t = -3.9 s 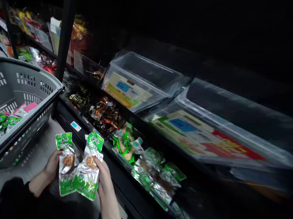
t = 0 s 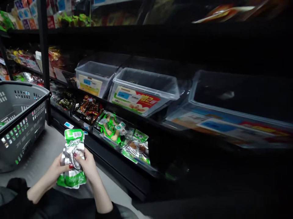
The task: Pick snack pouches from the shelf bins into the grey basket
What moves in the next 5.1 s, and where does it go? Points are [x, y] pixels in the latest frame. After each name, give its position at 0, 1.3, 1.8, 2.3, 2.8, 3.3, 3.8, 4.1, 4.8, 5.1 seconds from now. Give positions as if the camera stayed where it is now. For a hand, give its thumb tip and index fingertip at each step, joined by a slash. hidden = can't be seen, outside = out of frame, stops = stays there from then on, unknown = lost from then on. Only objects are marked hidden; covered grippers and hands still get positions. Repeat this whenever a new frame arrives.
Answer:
green and silver snack pouch: [73, 158] [66, 170] [65, 171] [65, 172] [51, 159] hidden hidden hidden hidden [62, 155]
green and silver snack pouch: [139, 145] [137, 145] [140, 153] [145, 164] [61, 157] [65, 169] [65, 169] [65, 170] [65, 170] [80, 156]
left hand: [74, 165]/[73, 153] [63, 167]/[53, 146] [65, 171]/[67, 167] [67, 173]/[70, 172] [64, 169]/[64, 162] [69, 172]/[69, 165] [67, 171]/[69, 164] [67, 172]/[69, 166] [69, 171]/[69, 165] [66, 166]/[67, 166]
right hand: [74, 154]/[74, 147] [128, 142]/[130, 140] unknown

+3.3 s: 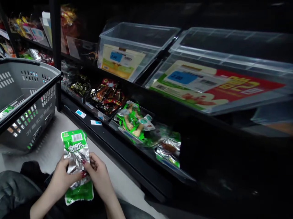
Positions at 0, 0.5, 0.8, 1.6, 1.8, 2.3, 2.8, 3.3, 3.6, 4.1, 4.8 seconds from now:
green and silver snack pouch: hidden hidden hidden hidden [73, 150] [74, 152] [75, 154] [76, 156] [80, 159] [83, 160] [97, 158]
green and silver snack pouch: hidden hidden hidden hidden [64, 150] [63, 152] [62, 155] [61, 157] [65, 157] [68, 159] [69, 157]
green and silver snack pouch: [77, 165] [76, 165] [76, 165] [77, 165] [95, 153] [74, 157] [74, 161] [104, 156] [112, 155] hidden hidden
left hand: [82, 170]/[81, 161] [79, 169]/[81, 160] [79, 169]/[81, 162] [81, 169]/[81, 161] [78, 164]/[79, 162] [56, 160]/[74, 155] [61, 158]/[75, 157] [73, 162]/[72, 162] [75, 163]/[58, 136] [77, 160]/[72, 143] [71, 152]/[67, 141]
right hand: [82, 159]/[81, 159] [82, 159]/[81, 159] [82, 159]/[81, 159] [82, 159]/[82, 160] [92, 163]/[95, 163] [69, 183]/[72, 161] [61, 187]/[70, 159] [108, 157]/[109, 146] [114, 156]/[116, 148] [92, 161]/[87, 149] [95, 163]/[93, 155]

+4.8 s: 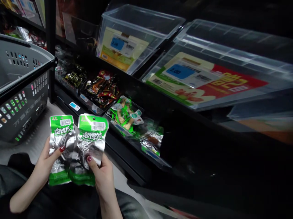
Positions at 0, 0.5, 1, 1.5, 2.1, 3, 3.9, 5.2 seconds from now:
green and silver snack pouch: [90, 150] [113, 167] [96, 154] [65, 151] [71, 154] [70, 158] [114, 170] [86, 155]
green and silver snack pouch: [61, 149] [64, 152] [63, 152] [69, 138] [63, 145] hidden [66, 161] [64, 155]
left hand: [63, 144]/[60, 132] [64, 145]/[62, 135] [64, 144]/[60, 133] [65, 152]/[63, 141] [67, 151]/[65, 141] [71, 154]/[71, 141] [65, 146]/[64, 134] [68, 153]/[64, 139]
right hand: [88, 154]/[86, 147] [113, 158]/[101, 163] [104, 153]/[104, 163] [69, 165]/[65, 154] [68, 165]/[77, 146] [84, 152]/[78, 148] [111, 154]/[103, 155] [91, 165]/[88, 166]

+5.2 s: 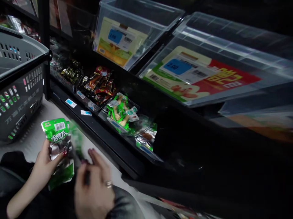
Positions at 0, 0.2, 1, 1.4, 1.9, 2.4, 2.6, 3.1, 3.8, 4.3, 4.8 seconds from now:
green and silver snack pouch: [81, 152] [65, 154] [104, 168] [83, 161] hidden hidden hidden [51, 147] hidden hidden hidden
green and silver snack pouch: [60, 152] [54, 144] [61, 157] [64, 157] [66, 157] [67, 162] [83, 150] [94, 151] [62, 158] [101, 150] [73, 159]
green and silver snack pouch: hidden hidden hidden [75, 157] [70, 158] [65, 160] [63, 161] [63, 155] [61, 154] [60, 154] [61, 157]
left hand: [63, 151]/[59, 136] [62, 152]/[60, 142] [65, 150]/[58, 129] [66, 154]/[64, 136] [71, 159]/[68, 138] [69, 159]/[73, 146] [65, 150]/[69, 140] [60, 143]/[62, 135] [64, 155]/[62, 147] [61, 148]/[59, 134] [62, 155]/[65, 139]
right hand: [86, 162]/[83, 163] [61, 168]/[58, 159] [107, 146]/[89, 139] [84, 151]/[73, 154] [75, 152]/[81, 141] [82, 148]/[82, 154] [95, 150]/[93, 154] [109, 149]/[107, 153] [70, 157]/[76, 146] [104, 147]/[105, 155] [79, 151]/[78, 159]

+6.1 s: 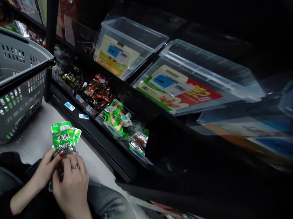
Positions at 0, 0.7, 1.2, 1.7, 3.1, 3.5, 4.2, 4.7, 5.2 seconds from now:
green and silver snack pouch: hidden [62, 154] [61, 150] [62, 157] [67, 157] [66, 165] [68, 162] [83, 157] hidden
green and silver snack pouch: [65, 155] [84, 160] [83, 154] [75, 160] hidden [50, 156] [55, 155] [63, 164] [63, 163]
green and silver snack pouch: hidden hidden hidden hidden hidden hidden [49, 157] [54, 151] [52, 152]
left hand: [64, 153]/[66, 153] [61, 149]/[65, 141] [65, 153]/[59, 133] [66, 150]/[65, 143] [63, 150]/[65, 144] [64, 149]/[64, 141] [64, 150]/[64, 144] [64, 150]/[61, 139] [65, 150]/[61, 143]
right hand: [60, 167]/[58, 161] [94, 150]/[93, 153] [95, 148]/[94, 154] [78, 150]/[77, 155] [58, 166]/[54, 160] [74, 155]/[78, 153] [80, 150]/[80, 155] [90, 150]/[88, 152] [77, 151]/[74, 150]

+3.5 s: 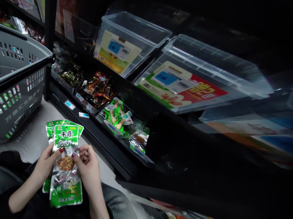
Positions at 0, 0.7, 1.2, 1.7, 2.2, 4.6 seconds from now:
green and silver snack pouch: [66, 164] [69, 161] [84, 156] hidden hidden hidden
green and silver snack pouch: [50, 155] [56, 154] [64, 163] [63, 162] [71, 159] [64, 164]
green and silver snack pouch: hidden [49, 156] [54, 150] [53, 151] [55, 155] hidden
left hand: [64, 148]/[65, 140] [64, 149]/[64, 143] [65, 149]/[62, 138] [65, 149]/[61, 142] [60, 144]/[61, 138] [64, 149]/[64, 147]
right hand: [75, 154]/[78, 151] [81, 149]/[81, 154] [90, 148]/[89, 151] [78, 150]/[75, 149] [78, 151]/[78, 158] [76, 145]/[70, 147]

